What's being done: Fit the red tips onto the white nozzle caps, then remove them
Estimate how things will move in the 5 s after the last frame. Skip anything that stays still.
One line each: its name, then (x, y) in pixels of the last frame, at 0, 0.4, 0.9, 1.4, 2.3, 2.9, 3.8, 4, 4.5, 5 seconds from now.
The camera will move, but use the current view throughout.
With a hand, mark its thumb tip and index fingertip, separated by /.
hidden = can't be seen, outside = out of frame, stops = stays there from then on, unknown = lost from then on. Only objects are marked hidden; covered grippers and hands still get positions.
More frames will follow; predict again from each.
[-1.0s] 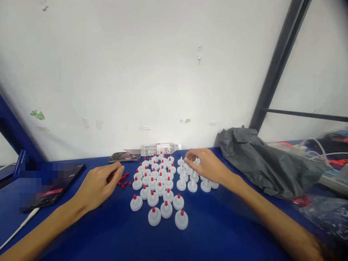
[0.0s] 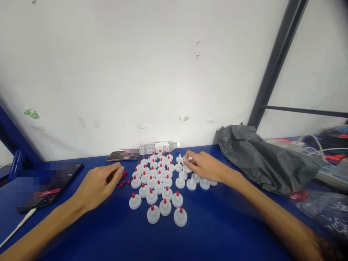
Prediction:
white nozzle cap: (181, 217) (181, 217) (181, 217) (181, 218) (172, 188) (162, 212) (200, 167) (200, 168) (200, 172) hidden
small red tip: (181, 210) (181, 210) (181, 210) (181, 210) (164, 188) hidden hidden hidden hidden hidden
left hand: (124, 170)/(116, 181) (124, 169)/(117, 179) (126, 171)/(126, 173) (124, 177)/(129, 171) (131, 184)/(136, 180) (150, 215)/(150, 223) (121, 173)/(116, 180) (120, 172)/(118, 178) (126, 178)/(123, 184) (127, 183)/(125, 188)
right hand: (186, 162)/(187, 164) (190, 167)/(192, 170) (190, 170)/(191, 172) (185, 210)/(180, 202) (166, 201)/(165, 184) (152, 228)/(161, 213) (195, 168)/(200, 170) (196, 170)/(200, 172) (197, 173)/(198, 175) (190, 168)/(191, 169)

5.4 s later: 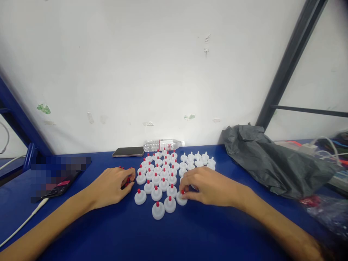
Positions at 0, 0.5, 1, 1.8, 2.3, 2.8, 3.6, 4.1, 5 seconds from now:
white nozzle cap: (182, 198) (176, 180) (167, 211) (211, 147) (215, 155) (214, 156) (210, 159) stops
white nozzle cap: (170, 205) (170, 205) (170, 205) (170, 205) (170, 205) (170, 205) (167, 207) (170, 197) (158, 203)
small red tip: (183, 191) (171, 184) hidden hidden hidden hidden hidden hidden hidden
small red tip: (170, 198) (170, 198) (170, 198) (170, 198) (170, 198) (170, 198) (171, 201) (163, 194) hidden
left hand: (133, 180)/(132, 183) (134, 177)/(136, 178) (153, 213)/(157, 213) (125, 162)/(123, 166) (126, 170)/(132, 165) (126, 178)/(131, 175) unknown
right hand: (186, 197)/(184, 196) (175, 189)/(172, 179) (157, 232)/(162, 207) (207, 146)/(208, 145) (217, 152)/(218, 153) (200, 150)/(199, 152) (170, 206)/(168, 203) (164, 212)/(165, 190) (163, 207)/(163, 201)

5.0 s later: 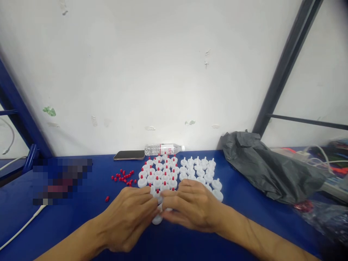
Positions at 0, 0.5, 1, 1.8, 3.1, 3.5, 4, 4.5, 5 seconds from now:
white nozzle cap: (163, 205) (212, 150) (209, 158) (205, 159) stops
white nozzle cap: (172, 196) (172, 196) (172, 196) (173, 196) (168, 208) (167, 214) (165, 205) (163, 206) (162, 207)
small red tip: (173, 190) (173, 190) (173, 190) (174, 190) (160, 204) (161, 209) hidden hidden hidden
left hand: (149, 210)/(147, 221) (130, 170)/(127, 176) (128, 175)/(130, 176) (131, 174)/(127, 182) (156, 213)/(158, 204) (158, 211)/(154, 214) (153, 202)/(149, 214) (156, 190)/(146, 209) (153, 210)/(154, 215)
right hand: (167, 209)/(166, 203) (209, 148)/(209, 147) (210, 152)/(209, 155) (174, 197)/(174, 192) (162, 223)/(165, 203) (159, 238)/(161, 210) (163, 214)/(160, 200) (168, 203)/(155, 200) (163, 217)/(157, 205)

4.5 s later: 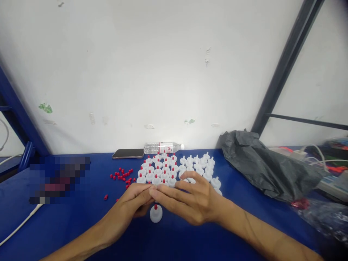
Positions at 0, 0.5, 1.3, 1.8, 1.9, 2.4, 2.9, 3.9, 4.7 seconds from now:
white nozzle cap: (163, 204) (161, 205) hidden hidden hidden (175, 193) (176, 199) stops
white nozzle cap: (172, 182) (172, 182) (172, 182) (172, 182) (172, 182) (172, 182) (173, 181) (189, 167) hidden
left hand: (156, 188)/(146, 207) (153, 208)/(153, 213) (123, 161)/(114, 170) (126, 176)/(115, 183) unknown
right hand: (168, 202)/(155, 198) (163, 215)/(157, 203) (189, 166)/(183, 162) (178, 189)/(177, 185) (177, 191)/(175, 187) (178, 191)/(175, 189) (177, 187)/(172, 181) (186, 168)/(183, 164) (203, 152)/(199, 159)

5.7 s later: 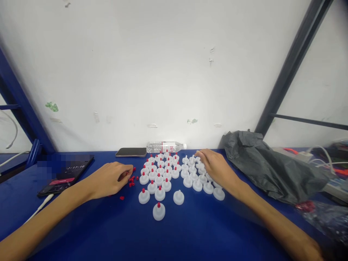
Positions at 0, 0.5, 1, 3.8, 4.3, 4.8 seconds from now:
right hand: (200, 153)/(197, 159) (202, 152)/(205, 163) (199, 160)/(201, 162) (199, 170)/(196, 175) (187, 165)/(186, 167) (168, 178)/(169, 172)

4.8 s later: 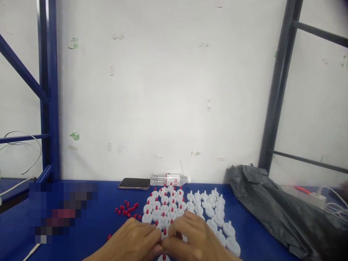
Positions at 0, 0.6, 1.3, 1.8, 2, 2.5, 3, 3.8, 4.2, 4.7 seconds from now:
white nozzle cap: hidden hidden (188, 202) (169, 240) (167, 239) (195, 193) (183, 213) (181, 216) stops
small red tip: hidden hidden hidden (161, 244) (157, 235) hidden hidden hidden hidden hidden
left hand: (158, 248)/(152, 253) (132, 216)/(130, 220) (143, 209)/(141, 217) unknown
right hand: (177, 219)/(177, 211) (185, 208)/(182, 209) (186, 205)/(182, 202) (163, 259)/(160, 237) outside/(161, 227) (193, 193)/(190, 190) (183, 210)/(182, 209) (184, 208)/(175, 204) (163, 249)/(157, 245) (189, 198)/(181, 196)

